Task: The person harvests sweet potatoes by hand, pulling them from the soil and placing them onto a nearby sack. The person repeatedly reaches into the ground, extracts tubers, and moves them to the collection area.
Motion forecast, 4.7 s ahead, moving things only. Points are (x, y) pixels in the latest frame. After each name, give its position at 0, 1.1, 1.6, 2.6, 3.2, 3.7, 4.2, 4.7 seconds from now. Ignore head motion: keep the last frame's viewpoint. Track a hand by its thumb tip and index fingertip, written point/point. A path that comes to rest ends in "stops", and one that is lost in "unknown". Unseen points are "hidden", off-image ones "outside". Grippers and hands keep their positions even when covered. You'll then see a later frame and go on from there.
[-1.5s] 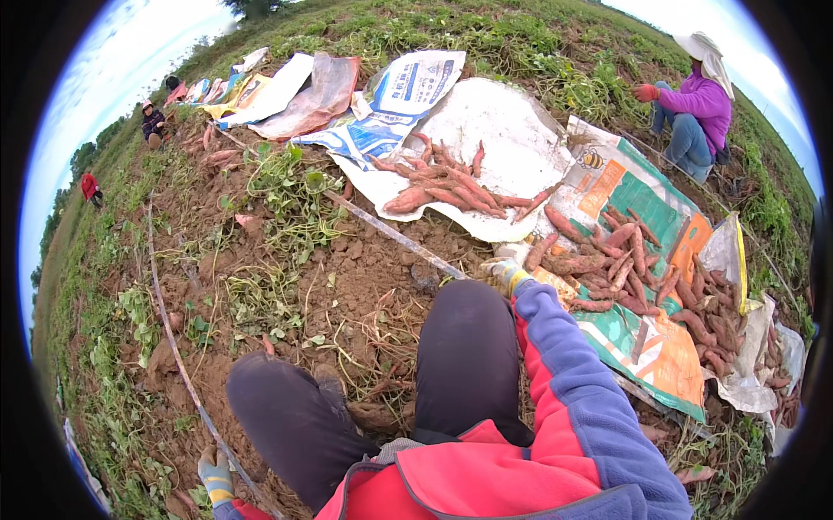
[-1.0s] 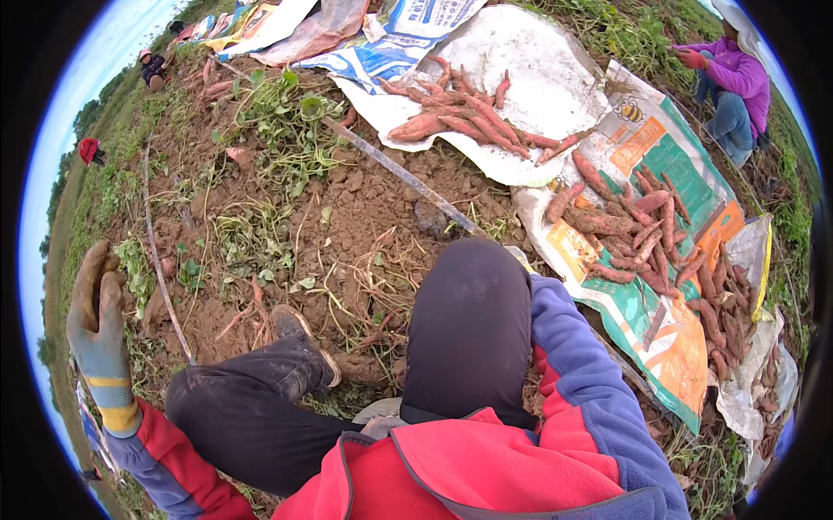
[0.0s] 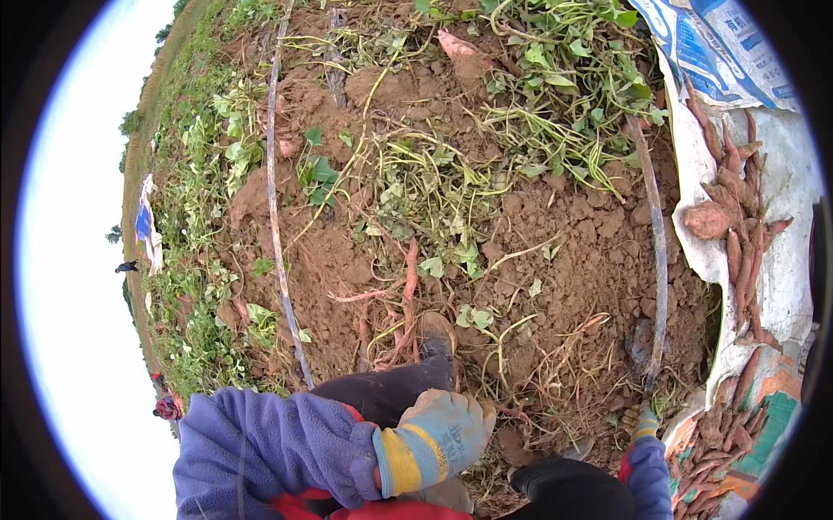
large pale muddy sweet potato: (462, 53) (462, 53) (462, 53) (476, 96) (422, 68) (490, 64) (504, 133) (685, 148)
small round grey stool: (446, 495) (413, 519) (380, 455) hidden (407, 220) stops
left hand: (468, 436)/(483, 407) (408, 444)/(414, 409) (273, 9)/outside (451, 85)/(473, 68) (370, 40)/(406, 23) outside (471, 65)/(480, 72) (482, 110)/(491, 113)
right hand: (647, 397)/(637, 410) outside (330, 481)/(358, 447) (379, 179)/(393, 189) (434, 100)/(477, 73) (401, 76)/(448, 68) (437, 105)/(443, 112) (686, 83)/(662, 71)

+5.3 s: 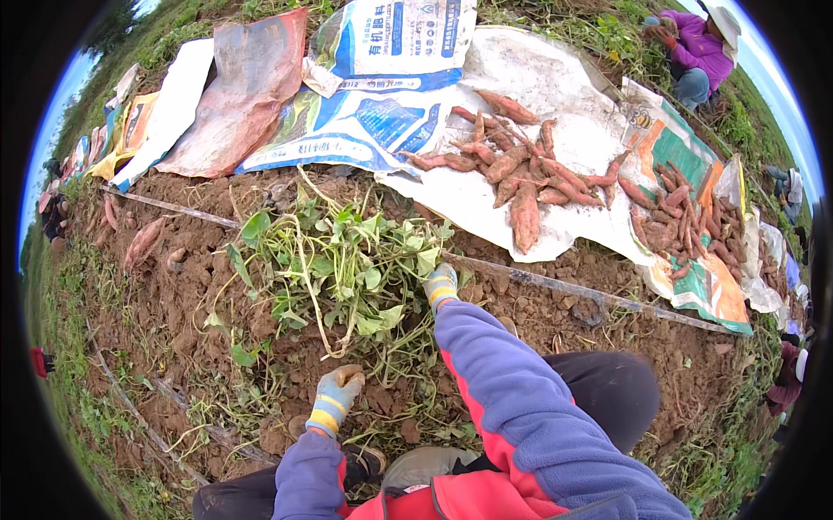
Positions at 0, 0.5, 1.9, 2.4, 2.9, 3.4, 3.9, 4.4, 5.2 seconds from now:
bunch of leafy green vines: (341, 266) (341, 266) (341, 266) (318, 245) (342, 255) (383, 287) (374, 268) (401, 295) (401, 295)
left hand: (361, 377)/(361, 368) (343, 350)/(340, 343) (288, 328)/(293, 318) (296, 285)/(269, 259) (319, 303)/(305, 297) (367, 368)/(356, 358) (432, 424)/(424, 415) (462, 464)/(457, 452) (345, 403)/(338, 371)
right hand: (430, 269)/(434, 268) (442, 280)/(443, 284) (358, 383)/(340, 351) (351, 290)/(342, 240) (367, 321)/(367, 312) (417, 348)/(414, 338) (288, 408)/(276, 355) (398, 403)/(391, 388) (406, 413)/(405, 395)

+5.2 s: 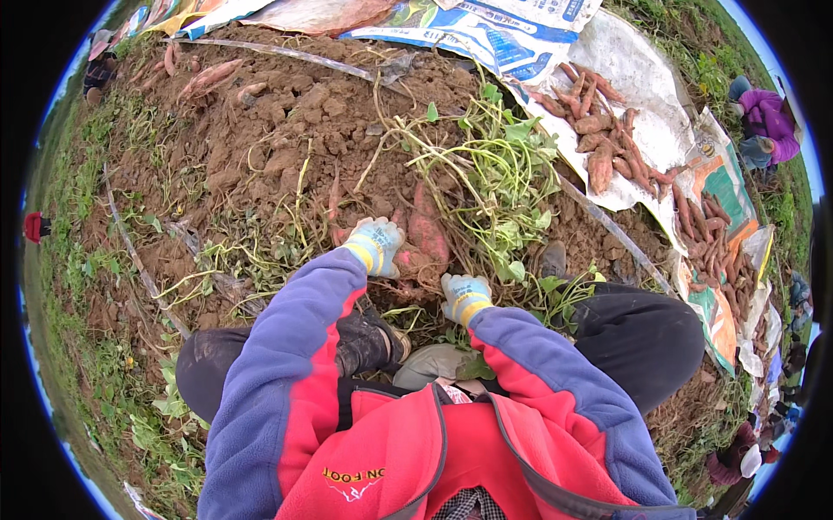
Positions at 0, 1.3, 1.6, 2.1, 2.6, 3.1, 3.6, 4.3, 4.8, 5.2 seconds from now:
short plump red sweet potato: (410, 260) (402, 248) (393, 250) (393, 221) (393, 193) (378, 123) (527, 75) stops
long tapered sweet potato: (398, 221) hidden hidden hidden hidden hidden hidden (395, 227) (367, 225) (377, 220)
long thin pink root: (335, 205) (324, 185) (327, 137) (342, 127) (305, 241) stops
left hand: (394, 273)/(395, 240) (382, 254)/(391, 224) (391, 235)/(396, 224) (394, 232)/(396, 221) (420, 215)/(394, 192) (385, 127)/(420, 74) (367, 167)/(350, 150) (409, 254)/(388, 250) (379, 246)/(352, 244) (381, 243)/(368, 225)
right hand: (447, 303)/(451, 285) (405, 274)/(415, 253) (412, 271)/(420, 259) (394, 255)/(397, 258) (426, 248)/(422, 247) (436, 257)/(432, 252) (443, 249)/(440, 242) (408, 289)/(428, 289) (392, 296)/(407, 254) (390, 288)/(397, 271)

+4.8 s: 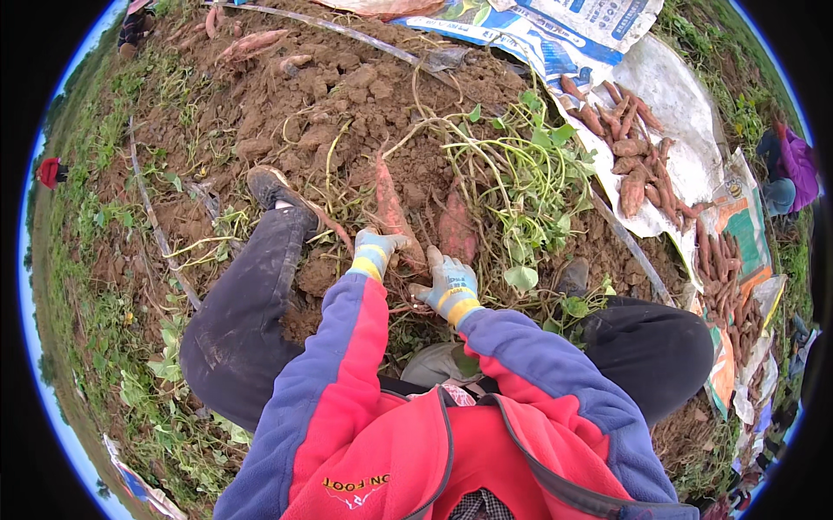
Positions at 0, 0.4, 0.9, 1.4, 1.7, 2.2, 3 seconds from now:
long tapered sweet potato: (394, 214) (405, 210) (444, 224) (632, 98) (608, 113) stops
thick dark red sweet potato: (457, 227) (457, 227) (457, 227) (457, 227) (457, 227) (453, 230) (394, 165)
left hand: (408, 238)/(379, 231) (412, 235)/(400, 215) (429, 231)/(432, 186) (615, 95)/(595, 66) (432, 199)/(429, 201) (449, 262)/(426, 249) (409, 191)/(415, 151)
right hand: (414, 290)/(436, 249) (414, 281)/(422, 266) (423, 287)/(426, 283) (458, 233)/(469, 229) (459, 235)/(477, 240) (453, 230)/(473, 231) (456, 187)/(457, 158)

